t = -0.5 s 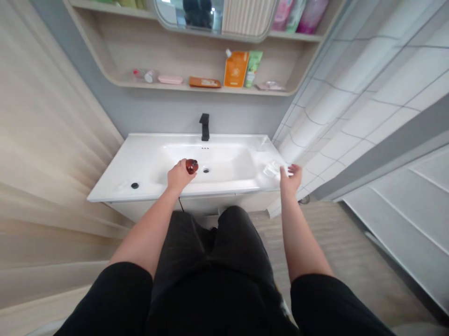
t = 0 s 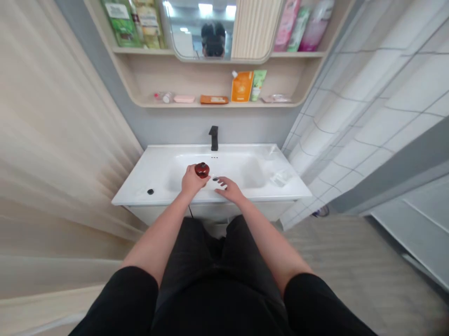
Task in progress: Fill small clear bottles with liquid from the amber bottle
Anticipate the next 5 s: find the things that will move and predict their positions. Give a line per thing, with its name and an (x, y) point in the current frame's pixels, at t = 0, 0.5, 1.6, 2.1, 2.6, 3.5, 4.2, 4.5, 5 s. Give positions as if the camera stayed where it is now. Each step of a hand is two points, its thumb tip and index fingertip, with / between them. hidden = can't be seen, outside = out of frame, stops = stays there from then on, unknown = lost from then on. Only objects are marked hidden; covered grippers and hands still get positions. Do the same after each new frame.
amber bottle: (202, 171) (212, 180) (194, 179) (142, 165) stops
small clear bottle: (279, 178) (279, 178) (279, 178) (279, 178) (279, 178) (281, 179) (236, 201) (222, 210) (220, 212)
white pump cap with tube: (140, 192) (140, 192) (140, 192) (140, 192) (140, 192) (133, 191) (207, 192) (212, 199) (215, 205)
left hand: (208, 178)/(199, 168) (197, 183)/(192, 176) (197, 182)/(189, 176) (149, 167)/(133, 164) (137, 184)/(130, 184) (137, 191)/(131, 190) (208, 191)/(206, 189) (211, 194)/(210, 193) (212, 209)/(225, 206)
right hand: (214, 191)/(215, 179) (205, 191)/(208, 175) (201, 205)/(199, 178) (201, 200)/(199, 184) (209, 187)/(210, 181) (276, 180)/(289, 175) (230, 209)/(239, 193) (216, 220)/(224, 199) (211, 221)/(218, 199)

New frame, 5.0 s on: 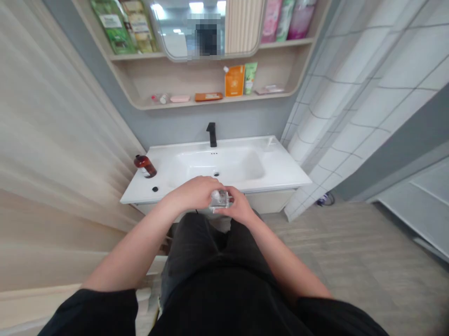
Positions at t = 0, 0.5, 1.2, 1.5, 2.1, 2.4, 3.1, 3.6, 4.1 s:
small clear bottle: (220, 201) (219, 203) (221, 206) (220, 206) (220, 212) (217, 214) (228, 204) (281, 161) (277, 162)
white pump cap with tube: (211, 189) (215, 195) hidden hidden hidden hidden (226, 195) (287, 158) (282, 159)
left hand: (213, 198)/(224, 195) (218, 201)/(228, 184) (216, 204)/(223, 200) (216, 204)/(222, 201) (217, 207)/(219, 204) (218, 204)/(214, 197) (220, 199)/(218, 194) (194, 183)/(189, 179) (193, 184)/(189, 183)
right hand: (213, 211)/(219, 191) (213, 214)/(218, 191) (212, 217)/(218, 195) (213, 216)/(219, 195) (216, 224)/(215, 198) (213, 225)/(213, 200) (226, 212)/(228, 191) (275, 162)/(289, 158) (278, 148)/(292, 145)

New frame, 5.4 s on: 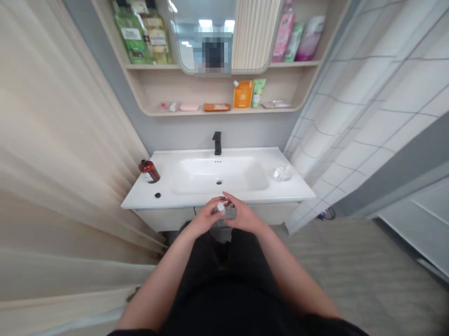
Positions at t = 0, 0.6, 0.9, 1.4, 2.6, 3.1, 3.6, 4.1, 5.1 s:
amber bottle: (149, 172) (149, 172) (149, 172) (149, 172) (149, 172) (149, 172) (149, 172) (149, 172) (157, 160)
small clear bottle: (227, 213) (227, 215) (225, 216) (225, 221) (226, 214) (230, 213) (238, 206) (247, 193) (250, 186)
white pump cap with tube: (221, 206) (223, 206) (221, 205) (220, 211) (212, 205) (213, 203) (168, 198) (144, 193) hidden
left hand: (225, 213)/(227, 202) (225, 217)/(222, 207) (227, 215)/(224, 205) (229, 218)/(226, 210) (220, 205)/(216, 207) (219, 204)/(220, 202) (170, 197)/(168, 194) (147, 195)/(143, 194) (165, 163)/(149, 157)
right hand: (225, 220)/(222, 193) (217, 227)/(223, 201) (219, 226)/(224, 199) (218, 231)/(222, 203) (224, 224)/(226, 202) (225, 222)/(227, 200) (232, 212)/(238, 196) (242, 199)/(250, 189) (244, 189)/(250, 182)

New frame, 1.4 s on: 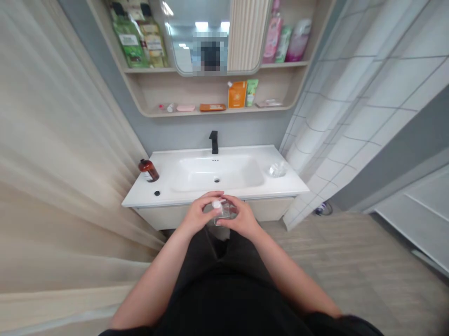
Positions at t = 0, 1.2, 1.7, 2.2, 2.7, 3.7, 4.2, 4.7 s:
amber bottle: (149, 171) (149, 171) (149, 171) (149, 171) (149, 171) (156, 159) (202, 172) (209, 176)
small clear bottle: (221, 214) (222, 207) (226, 207) (234, 200) (243, 187) (245, 182) (225, 174) (223, 179)
white pump cap with tube: (217, 204) (209, 200) (210, 198) (167, 194) (144, 191) hidden hidden hidden
left hand: (224, 210)/(222, 203) (216, 198)/(213, 201) (215, 198)/(216, 196) (169, 193)/(167, 191) (147, 193)/(143, 192) (164, 162)/(148, 156) (206, 179)/(201, 166) (211, 183)/(208, 170)
right hand: (214, 223)/(219, 197) (220, 217)/(222, 196) (221, 216)/(223, 194) (228, 205)/(234, 191) (238, 194)/(246, 184) (240, 184)/(246, 178) (220, 177)/(226, 170) (219, 185)/(222, 173)

